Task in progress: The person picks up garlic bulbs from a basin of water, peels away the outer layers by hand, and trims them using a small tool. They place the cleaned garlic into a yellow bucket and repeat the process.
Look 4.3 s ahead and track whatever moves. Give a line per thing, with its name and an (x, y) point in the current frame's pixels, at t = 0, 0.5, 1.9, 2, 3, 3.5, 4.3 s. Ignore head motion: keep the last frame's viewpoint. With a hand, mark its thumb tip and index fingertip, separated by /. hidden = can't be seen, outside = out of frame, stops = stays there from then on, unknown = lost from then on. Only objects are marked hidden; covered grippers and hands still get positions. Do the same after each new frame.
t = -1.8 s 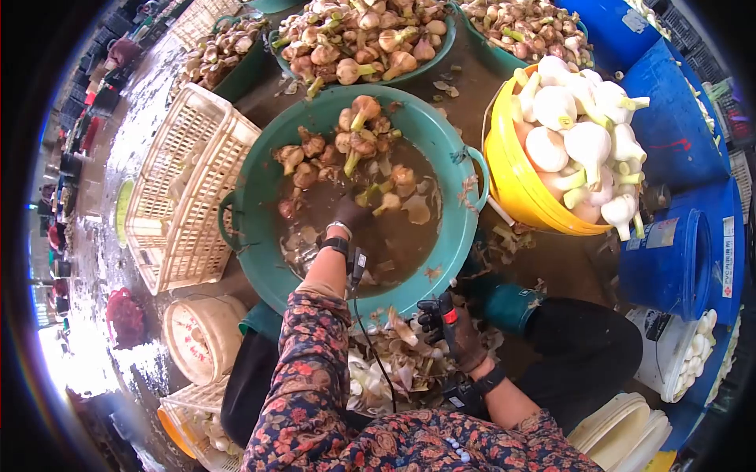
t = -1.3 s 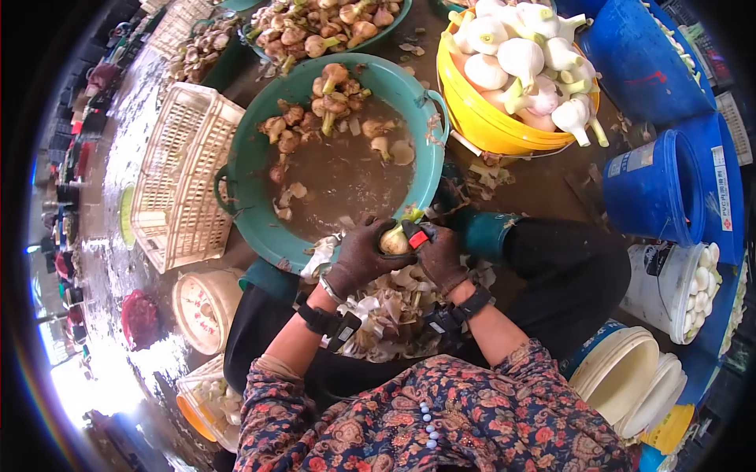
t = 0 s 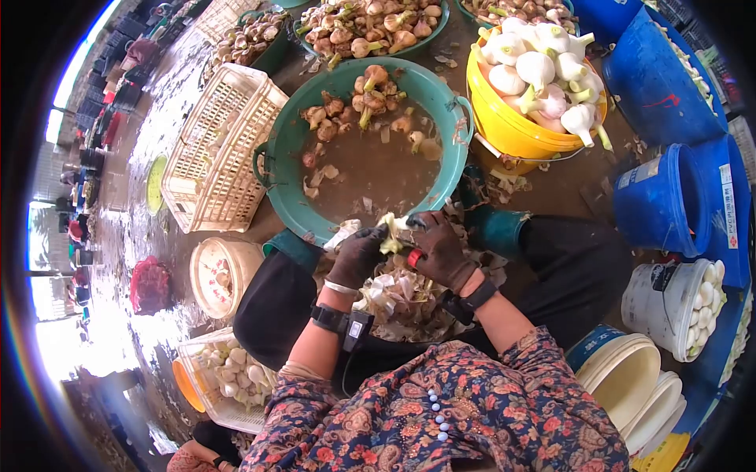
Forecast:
small black knife with red band: (415, 256) (455, 215) (430, 229) (432, 229) (470, 211) (447, 211) (442, 225)
garlic bulb with green stem: (396, 235) (420, 214) (417, 224) (418, 224) (440, 227) (441, 227) (432, 250)
garlic bulb with green stem: (416, 139) (416, 139) (416, 139) (416, 139) (416, 139) (415, 172) (409, 223)
left hand: (385, 231)/(391, 230) (352, 233)/(356, 225) (411, 232)/(408, 217) (407, 231)/(406, 218) (403, 156)/(392, 140) (417, 172)/(420, 169) (410, 230)/(408, 214)
right hand: (413, 246)/(406, 222) (445, 212)/(444, 218) (418, 219)/(414, 221) (419, 220)/(414, 221) (448, 216)/(425, 212) (437, 200)/(434, 204) (427, 224)/(418, 220)

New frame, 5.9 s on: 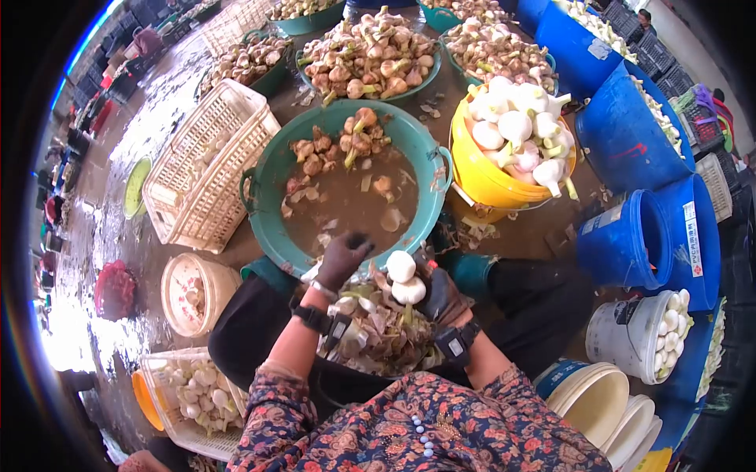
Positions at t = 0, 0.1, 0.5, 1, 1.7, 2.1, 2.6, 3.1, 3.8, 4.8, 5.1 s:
small black knife with red band: (430, 265) (434, 269) (434, 254) (348, 150) (401, 278) (412, 272) (391, 304) (422, 272) (430, 256) (502, 170) (500, 109)
garlic bulb with green stem: (409, 289) (410, 291) (414, 269) (301, 172) hidden hidden hidden hidden hidden hidden hidden
garlic bulb with green stem: (400, 265) (404, 267) (408, 249) (283, 154) hidden hidden hidden hidden hidden hidden hidden
large garlic bulb: (383, 185) (383, 185) (366, 210) (343, 246) (362, 291) (393, 294) (366, 283) (372, 308) (412, 267) (482, 160) (506, 88)
pinkish garlic bulb with pale stem: hidden hidden hidden hidden hidden hidden hidden hidden hidden (326, 213) (346, 221)
left hand: (375, 251)/(367, 236) (376, 227)/(365, 208) (391, 204)/(397, 190) (349, 249)/(353, 241) (376, 299)/(369, 280) (388, 302)/(376, 277) (359, 291)/(357, 264) (344, 296)/(337, 273) (328, 331)/(330, 314) (319, 226)/(329, 219) (350, 228)/(351, 221)
right hand: (419, 261)/(398, 257) (423, 264)/(401, 262) (423, 246)/(406, 247) (342, 158)/(317, 162) (388, 271)/(383, 279) (403, 265)/(388, 278) (383, 295)/(377, 269) (404, 261)/(382, 260) (420, 255)/(403, 256) (495, 156)/(492, 150) (499, 98)/(515, 80)

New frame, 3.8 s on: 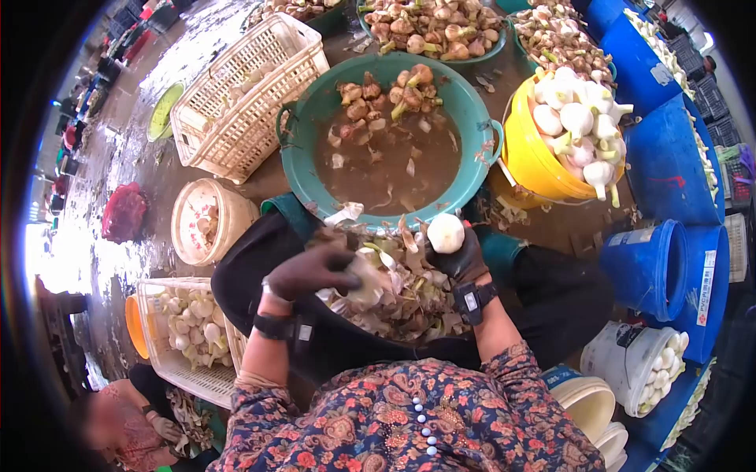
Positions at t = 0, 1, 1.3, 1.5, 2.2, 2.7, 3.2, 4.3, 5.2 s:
small black knife with red band: (465, 225) (562, 156) (568, 97) (562, 85) (454, 238) (457, 234) (434, 256) (418, 261) (439, 240)
large garlic bulb: (445, 232) (549, 138) (578, 79) (578, 75) hidden hidden hidden hidden hidden
pinkish garlic bulb with pale stem: hidden (363, 160) (386, 170) (408, 173) (425, 227) (431, 234) (418, 246) (402, 246) (412, 238)
left hand: (349, 281)/(354, 263) (353, 172)/(364, 167) (389, 178)/(391, 171) (415, 190)/(409, 172) (422, 236)/(422, 223) (408, 224)/(403, 203) (406, 249)/(407, 239) (393, 235)/(399, 239) (422, 251)/(412, 213)
right hand: (456, 222)/(437, 219) (559, 140)/(556, 134) (569, 87)/(587, 75) (551, 83)/(573, 78) (446, 224)/(433, 234) (435, 246)/(436, 220) (418, 254)/(411, 245) (411, 256)/(409, 239) (430, 227)/(427, 231)

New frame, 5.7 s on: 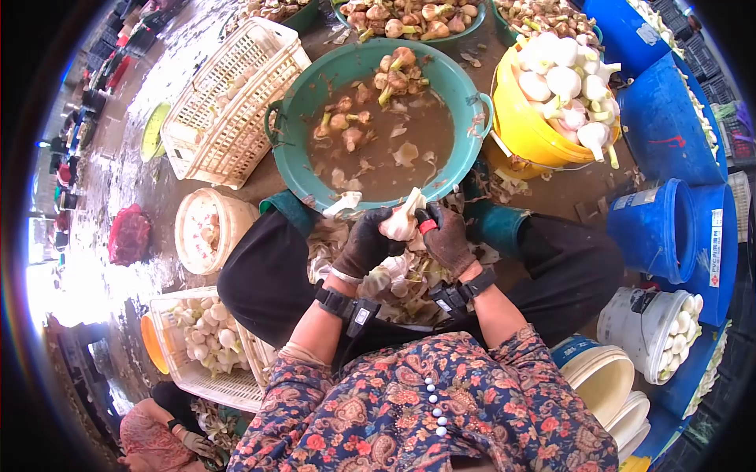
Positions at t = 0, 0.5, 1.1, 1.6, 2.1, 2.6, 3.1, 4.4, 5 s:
small black knife with red band: (426, 225) (437, 223) (465, 201) (448, 211) (447, 208) (460, 200) (437, 220) (435, 205) (443, 208)
pinkish garlic bulb with pale stem: (400, 223) (409, 230) (436, 208) (425, 218) (425, 217) (425, 210) (414, 209) hidden hidden
purple-striped garlic bulb: (352, 138) (352, 138) (352, 138) (352, 138) (352, 138) (352, 138) (352, 138) hidden (418, 204)
left hand: (408, 241)/(407, 213) (412, 234)/(414, 207) (399, 292)/(392, 279) (416, 233)/(414, 226) (422, 223)/(420, 201) (408, 229)/(400, 218) (411, 216)/(408, 195) (369, 158)/(362, 148) (422, 221)/(416, 187)
right hand: (417, 213)/(419, 207) (421, 218)/(417, 196) (454, 192)/(447, 189) (436, 200)/(434, 197) (434, 196)/(431, 193) (449, 187)/(442, 187) (426, 206)/(425, 201) (429, 188)/(421, 193) (433, 194)/(436, 207)

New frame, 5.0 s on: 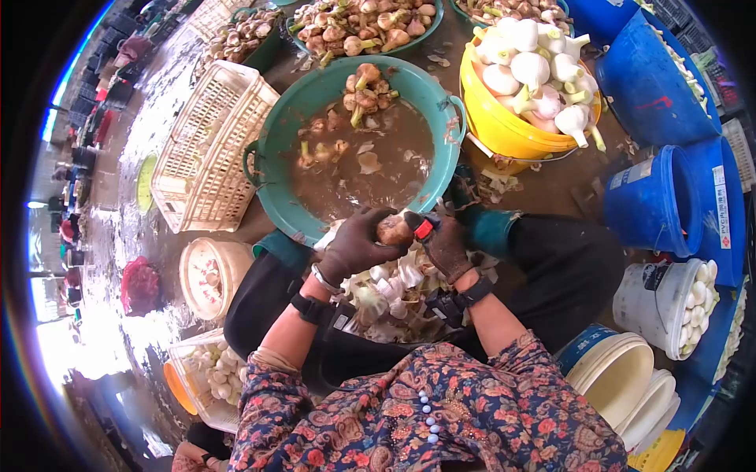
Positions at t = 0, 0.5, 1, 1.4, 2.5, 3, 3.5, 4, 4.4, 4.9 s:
small black knife with red band: (423, 229) (422, 247) (424, 237) (414, 259) (403, 279) (414, 258) (447, 226) (427, 232) (416, 234) (418, 223)
purple-striped garlic bulb: (395, 231) (385, 238) (403, 248) (402, 244) (391, 249) (397, 242) (413, 219) (183, 149) (196, 159) hidden
garlic bulb with thick green stem: (305, 159) (305, 159) (305, 159) (305, 159) (305, 159) (305, 159) (305, 159) (305, 159) (317, 165) (386, 216)
left hand: (402, 248)/(392, 213) (399, 266)/(391, 234) (401, 264)/(402, 237) (382, 248)/(386, 242) (367, 239)/(378, 239) (360, 243)/(363, 243) (363, 256)/(346, 238) (206, 161)/(224, 143) (323, 166)/(315, 158) (391, 233)/(389, 204)
right hand: (409, 217)/(417, 229) (408, 236)/(410, 240) (407, 230)/(395, 246) (395, 259)/(391, 258) (385, 280)/(381, 230) (392, 257)/(384, 245) (435, 215)/(397, 219) (415, 214)/(390, 237) (402, 217)/(390, 228) (407, 211)/(412, 222)

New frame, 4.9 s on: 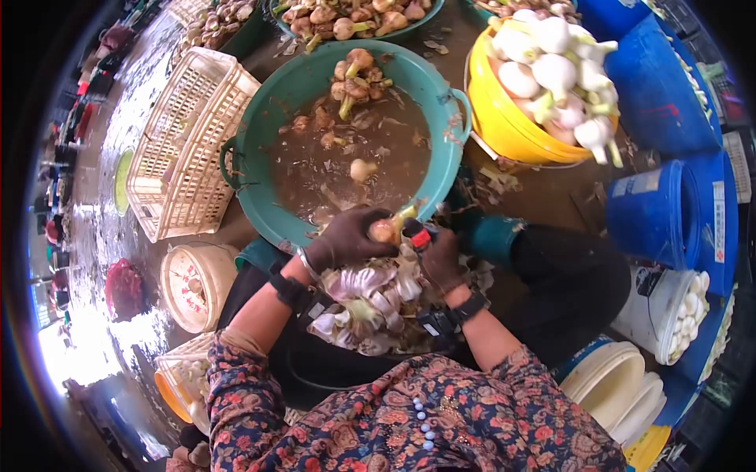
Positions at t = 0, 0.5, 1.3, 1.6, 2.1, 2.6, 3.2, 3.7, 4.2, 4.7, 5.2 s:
small black knife with red band: (419, 238) (437, 253) (424, 294) (404, 287) (453, 230) (441, 241) (431, 249) (441, 243) (419, 251) (410, 248) (432, 231)
garlic bulb with thick green stem: (384, 231) (396, 257) (390, 277) (391, 265) (427, 237) (404, 246) (415, 270) (414, 257) (384, 259) (129, 158) hidden
tan garlic bulb: (360, 170) (360, 170) (360, 170) (360, 170) (360, 170) (360, 170) (360, 170) (360, 170) (360, 170) (360, 170) (398, 202)
left hand: (391, 251)/(387, 216) (414, 278)/(400, 242) (358, 254)/(371, 253) (355, 255)/(365, 252) (374, 339)/(379, 314) (399, 272)/(401, 269) (414, 298)/(405, 285) (407, 280)/(398, 270) (398, 274)/(378, 243) (322, 141)/(311, 130) (399, 207)/(398, 196)
right hand: (408, 226)/(412, 235) (425, 241)/(411, 251) (400, 291)/(386, 261) (395, 279)/(386, 260) (431, 237)/(422, 221) (426, 238)/(401, 228) (429, 249)/(406, 247) (409, 264)/(406, 244) (416, 241)/(398, 242) (397, 237)/(388, 245) (422, 215)/(420, 215)

